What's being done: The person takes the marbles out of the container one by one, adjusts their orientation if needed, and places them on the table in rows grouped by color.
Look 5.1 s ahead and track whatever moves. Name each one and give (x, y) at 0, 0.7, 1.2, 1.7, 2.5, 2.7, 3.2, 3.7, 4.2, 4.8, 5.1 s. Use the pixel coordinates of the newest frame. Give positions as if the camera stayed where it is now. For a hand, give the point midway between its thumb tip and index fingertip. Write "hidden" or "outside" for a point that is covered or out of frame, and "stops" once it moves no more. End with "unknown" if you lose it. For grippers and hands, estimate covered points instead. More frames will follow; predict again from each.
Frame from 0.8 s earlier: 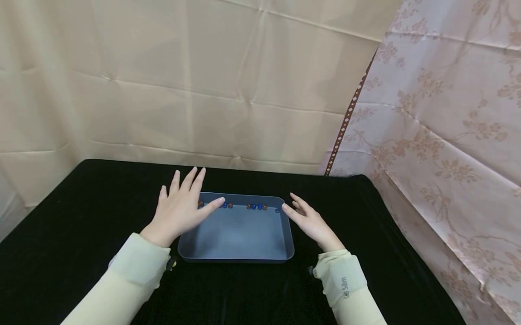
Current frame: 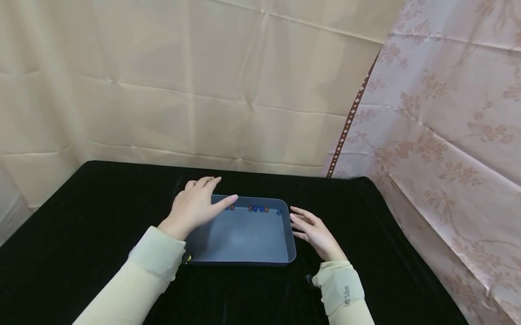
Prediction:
left hand: (228, 187) (246, 188) (255, 192) (251, 200) (251, 206) (252, 207) (253, 207) (253, 211) (255, 211) (254, 214) (249, 214)
right hand: (292, 210) (289, 222) stops

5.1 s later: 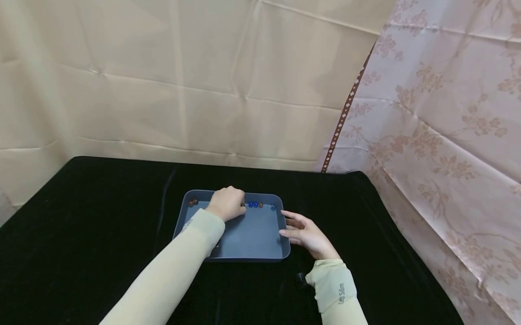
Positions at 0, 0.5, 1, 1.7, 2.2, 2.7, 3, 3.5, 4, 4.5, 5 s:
amber glass marble: hidden hidden (248, 199) (258, 212) (263, 230) (267, 242) (270, 250) (271, 258) (273, 268) (274, 280) (269, 279)
left hand: (241, 209) (244, 201) (251, 201) (260, 216) (266, 233) (270, 245) (273, 253) (274, 260) (274, 271) (277, 284) (273, 283)

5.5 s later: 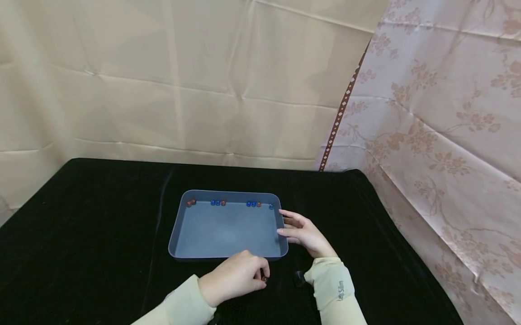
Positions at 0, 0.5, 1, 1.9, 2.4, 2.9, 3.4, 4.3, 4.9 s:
left hand: (268, 284) (266, 284) (266, 283) (266, 268) (266, 239) (259, 210) (250, 198) (230, 201) (226, 205)

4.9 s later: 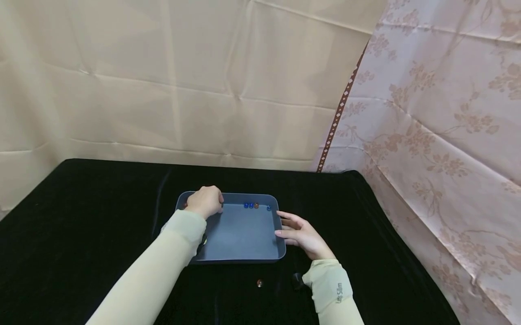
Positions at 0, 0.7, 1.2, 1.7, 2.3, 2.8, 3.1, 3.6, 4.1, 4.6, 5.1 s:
amber glass marble: hidden hidden hidden (219, 203) (220, 198) (223, 197) (227, 199) (233, 202) (234, 208) (236, 213) (238, 220)
left hand: (223, 207) (222, 208) (222, 211) (222, 206) (223, 202) (225, 200) (230, 202) (235, 205) (238, 211) (240, 216) (241, 224)

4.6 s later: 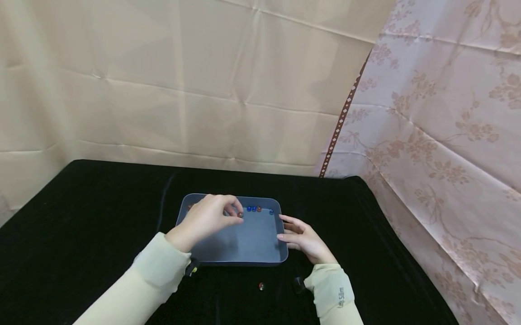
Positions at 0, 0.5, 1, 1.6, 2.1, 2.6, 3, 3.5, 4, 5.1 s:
amber glass marble: (240, 215) (242, 222) (243, 234) (245, 245) (245, 255) (246, 266) (243, 274) (243, 277) (243, 281) (239, 284)
left hand: (244, 218) (245, 226) (245, 237) (248, 248) (249, 258) (250, 268) (247, 278) (247, 282) (248, 285) (242, 289)

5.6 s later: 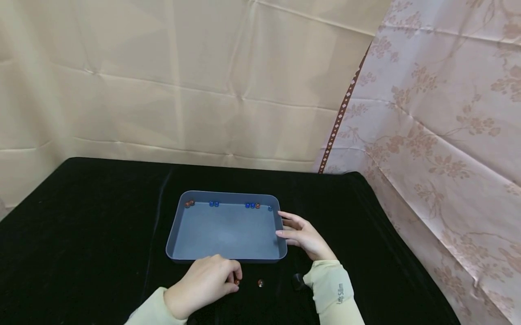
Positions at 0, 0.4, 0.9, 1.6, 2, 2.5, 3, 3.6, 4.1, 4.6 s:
left hand: (241, 287) (241, 288) (240, 285) (240, 286) (240, 285) (242, 282) (239, 260) (239, 224) (241, 201) (235, 198)

